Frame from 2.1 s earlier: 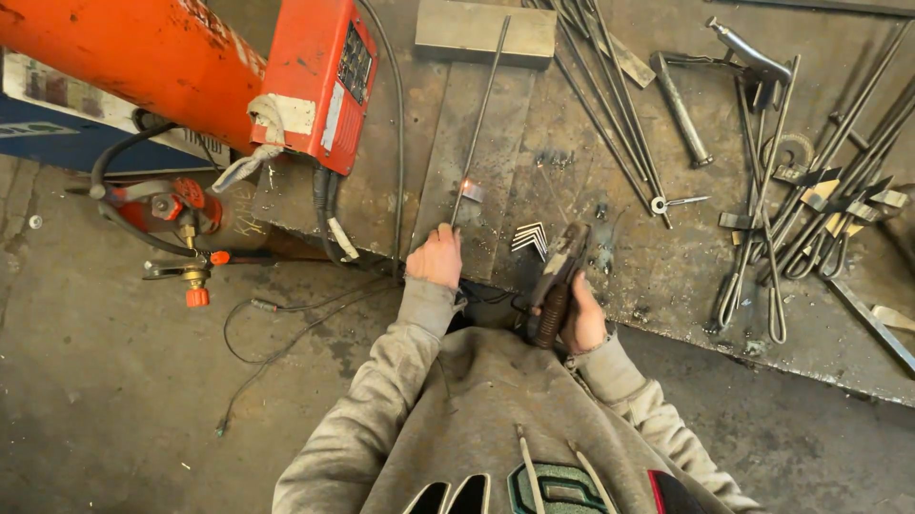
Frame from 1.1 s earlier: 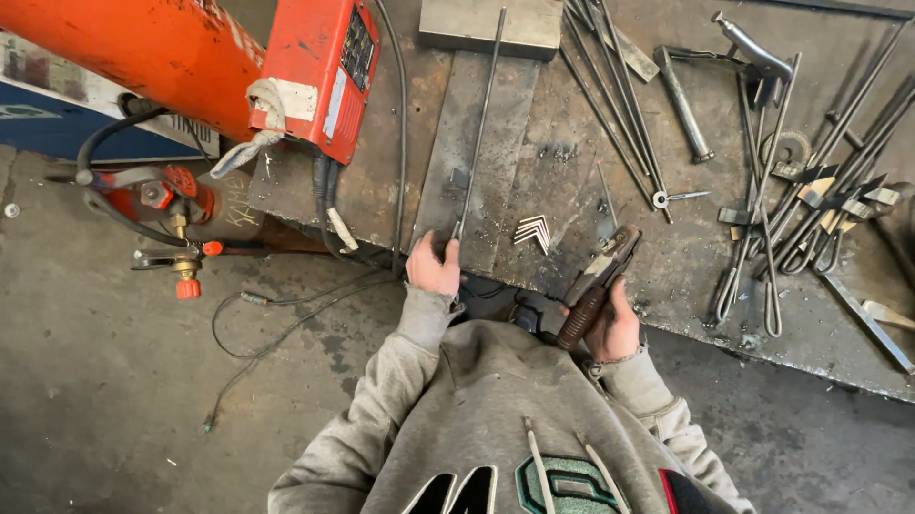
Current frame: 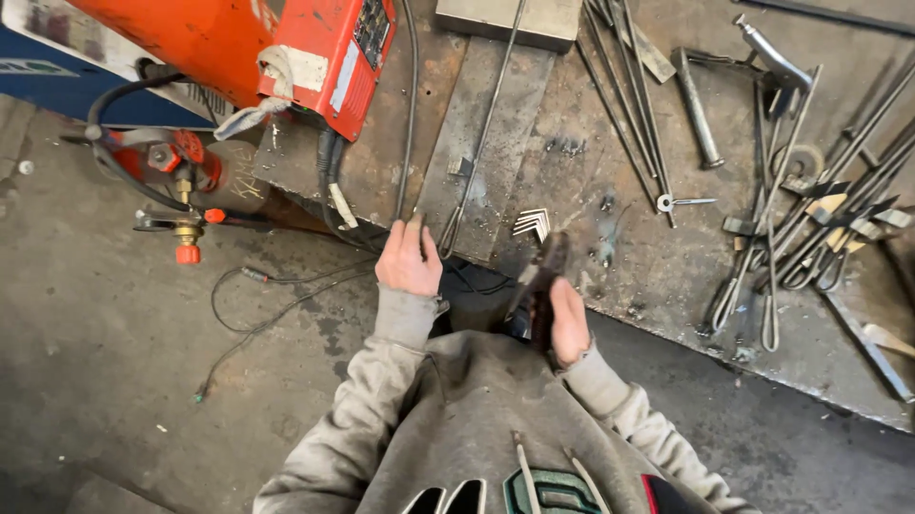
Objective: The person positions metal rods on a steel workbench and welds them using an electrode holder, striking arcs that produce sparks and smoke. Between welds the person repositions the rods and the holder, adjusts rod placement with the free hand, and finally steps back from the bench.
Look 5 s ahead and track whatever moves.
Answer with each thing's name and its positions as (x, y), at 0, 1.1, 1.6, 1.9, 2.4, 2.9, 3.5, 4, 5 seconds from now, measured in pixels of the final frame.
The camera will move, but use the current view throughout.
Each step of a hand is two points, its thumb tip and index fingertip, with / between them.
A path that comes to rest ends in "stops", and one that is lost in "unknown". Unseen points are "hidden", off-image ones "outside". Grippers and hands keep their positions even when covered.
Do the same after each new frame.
brown welding electrode holder: (543, 288) (513, 272) (510, 269) (508, 266) (506, 262) (509, 263) (511, 265) (522, 264) (513, 261)
left hand: (426, 229)/(421, 216) (454, 215)/(485, 148) (458, 215)/(493, 146) (466, 217)/(499, 154) (480, 219)/(509, 170) (481, 220)/(508, 174) (477, 221)/(503, 183) (458, 196)/(485, 142) (467, 213)/(500, 155)
right hand: (558, 282)/(537, 290) (515, 277)/(526, 278) (512, 275)/(529, 275) (512, 273)/(528, 273) (508, 271)/(518, 277) (510, 272)/(523, 270) (511, 273)/(523, 265) (524, 272)/(542, 265) (516, 269)/(535, 266)

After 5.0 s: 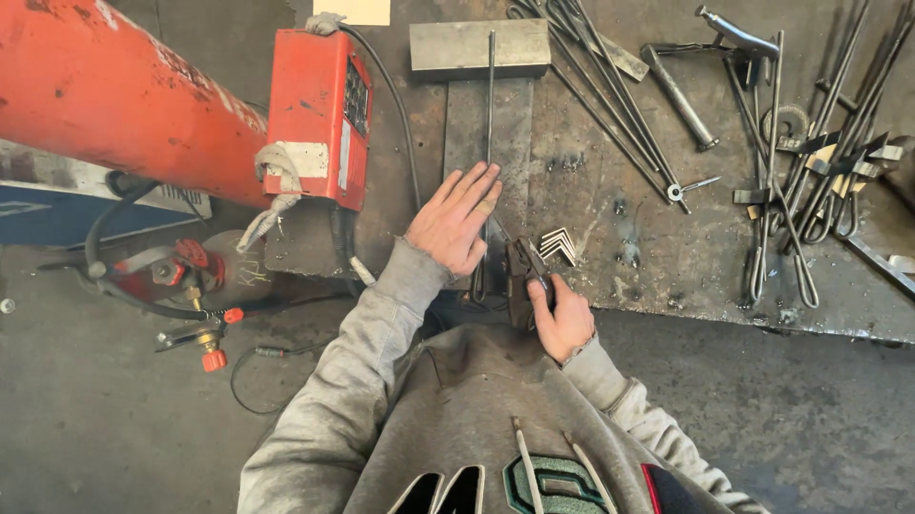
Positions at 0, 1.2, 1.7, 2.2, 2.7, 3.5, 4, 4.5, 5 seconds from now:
left hand: (476, 242)/(495, 180) (491, 247)/(511, 194) (491, 248)/(510, 197) (490, 244)/(505, 187) (471, 237)/(488, 181) (492, 251)/(511, 197) (496, 250)/(516, 199) (496, 250)/(516, 198) (483, 240)/(499, 184)
right hand: (533, 284)/(549, 276) (525, 280)/(536, 275) (525, 279)/(536, 274) (532, 278)/(546, 266) (534, 281)/(549, 273) (526, 281)/(543, 274) (525, 281)/(536, 274) (523, 279)/(528, 277) (544, 278)/(556, 268)

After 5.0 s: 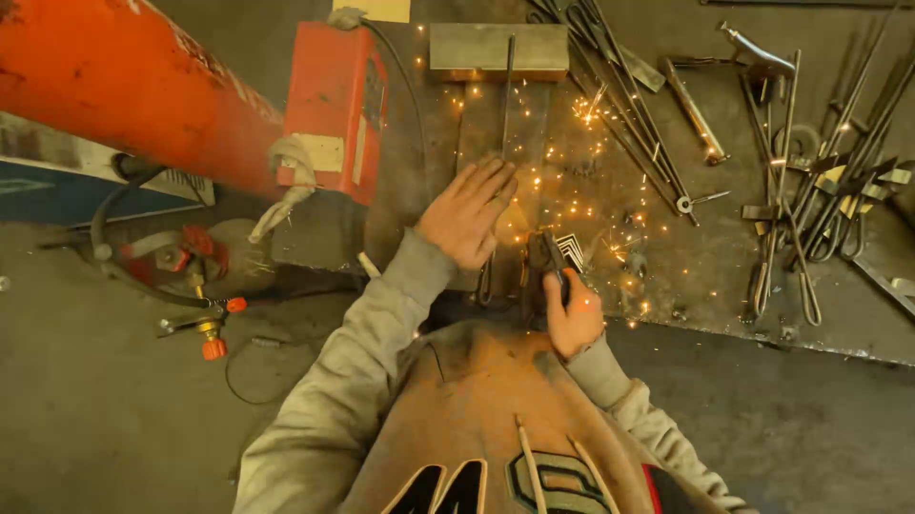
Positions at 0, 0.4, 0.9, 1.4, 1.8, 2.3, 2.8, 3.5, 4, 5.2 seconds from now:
metal rod with looped end and small tab: (503, 156) (503, 156) (503, 156) (503, 156) (503, 156) (503, 156) (503, 156) (503, 156) (503, 156) (468, 160)
brown welding electrode holder: (545, 271) (539, 277) (535, 277) (537, 278) (534, 277) (532, 276) (534, 276) (545, 280) (581, 273) (585, 280)
left hand: (492, 235)/(512, 180) (486, 233)/(503, 182) (486, 240)/(509, 182) (482, 236)/(506, 180) (491, 243)/(514, 184) (507, 252)/(532, 199) (505, 254)/(532, 198) (510, 258)/(538, 205) (464, 270)/(457, 246) (462, 259)/(456, 259)
right hand: (549, 278)/(562, 269) (543, 284)/(554, 279) (539, 284)/(556, 277) (541, 285)/(556, 279) (539, 283)/(555, 277) (536, 282)/(555, 276) (540, 281)/(549, 280) (548, 280)/(551, 284) (584, 276)/(574, 277) (588, 284)/(581, 287)

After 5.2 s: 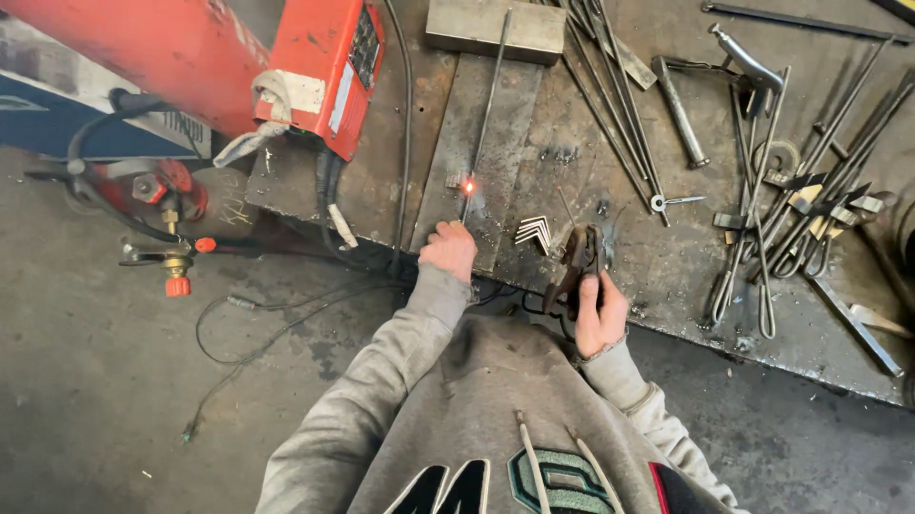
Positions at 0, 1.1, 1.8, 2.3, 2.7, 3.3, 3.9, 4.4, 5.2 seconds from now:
metal rod with looped end and small tab: (480, 136) (485, 137) (534, 156) (498, 175) (490, 179) (478, 189) stops
brown welding electrode holder: (585, 271) (582, 277) (632, 284) (637, 283) (628, 282) (585, 288) (556, 280) stops
left hand: (459, 239)/(453, 238) (482, 246)/(466, 249) (561, 260)/(551, 258) (561, 258)/(552, 259) (565, 255)/(556, 257) (481, 238)/(476, 219) (461, 263)/(453, 197) (474, 261)/(475, 190) (509, 276)/(524, 212)
right hand: (588, 276)/(579, 278) (586, 279)/(579, 284) (641, 286)/(624, 303) (644, 287)/(623, 304) (636, 288)/(620, 306) (581, 297)/(597, 293) (555, 292)/(579, 285) stops

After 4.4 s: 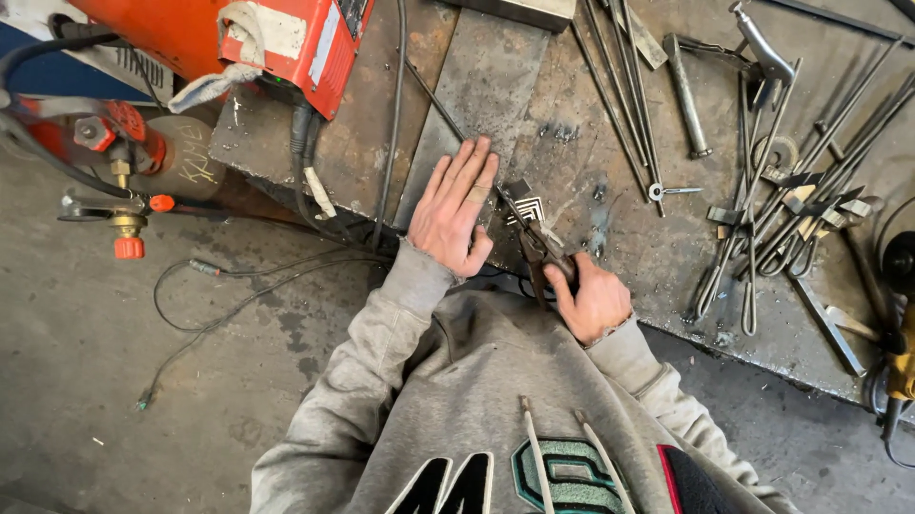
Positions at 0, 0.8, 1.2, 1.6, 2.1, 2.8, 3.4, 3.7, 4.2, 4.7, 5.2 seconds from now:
left hand: (476, 229)/(488, 151) (510, 248)/(536, 181) (516, 249)/(547, 187) (519, 240)/(559, 189) (524, 240)/(560, 190) (472, 226)/(494, 165) (495, 232)/(521, 175) (509, 239)/(536, 180) (512, 245)/(549, 188) (511, 246)/(551, 189) (515, 245)/(532, 223)
right hand: (548, 269)/(573, 269) (544, 266)/(568, 264) (544, 266)/(562, 262) (543, 268)/(563, 264) (543, 266)/(562, 265) (550, 267)/(569, 263) (545, 266)/(565, 260) (543, 266)/(566, 258) (541, 266)/(565, 260) (540, 264)/(560, 264) (544, 265)/(567, 247)

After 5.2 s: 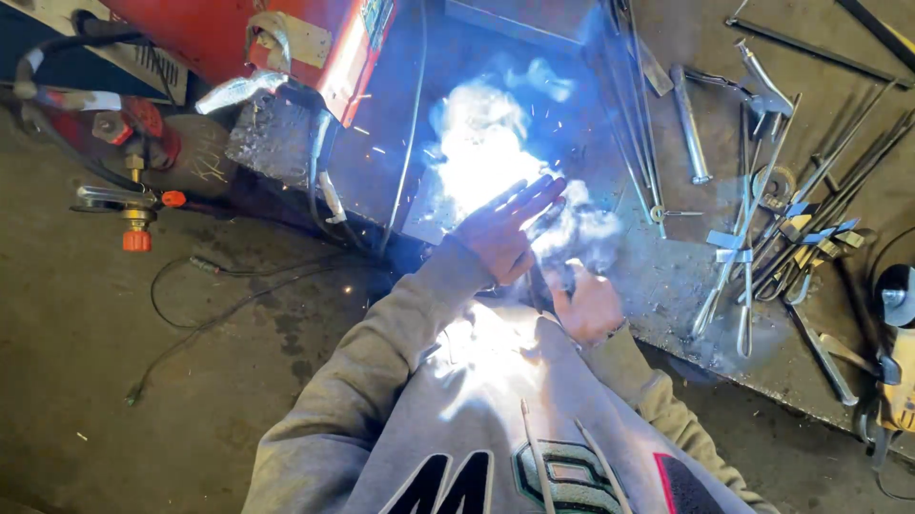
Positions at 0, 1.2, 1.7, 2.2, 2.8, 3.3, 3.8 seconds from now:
metal rod with looped end and small tab: hidden (479, 179) (554, 152) (706, 197) (712, 223) (729, 220) (729, 220)
brown welding electrode holder: (552, 276) (628, 291) (686, 333) (745, 388) (724, 364) (634, 277) (449, 157)
left hand: (526, 254)/(543, 233) (548, 271)/(534, 275) (559, 299)/(546, 302) (625, 290)/(607, 287) (624, 292)/(602, 288) (583, 335)/(608, 297) (422, 164)/(431, 175)
right hand: (550, 277)/(573, 262) (627, 298)/(629, 294) (697, 344)/(672, 336) (731, 404)/(741, 377) (707, 380)/(717, 357) (618, 301)/(679, 265) (493, 293)/(513, 254)

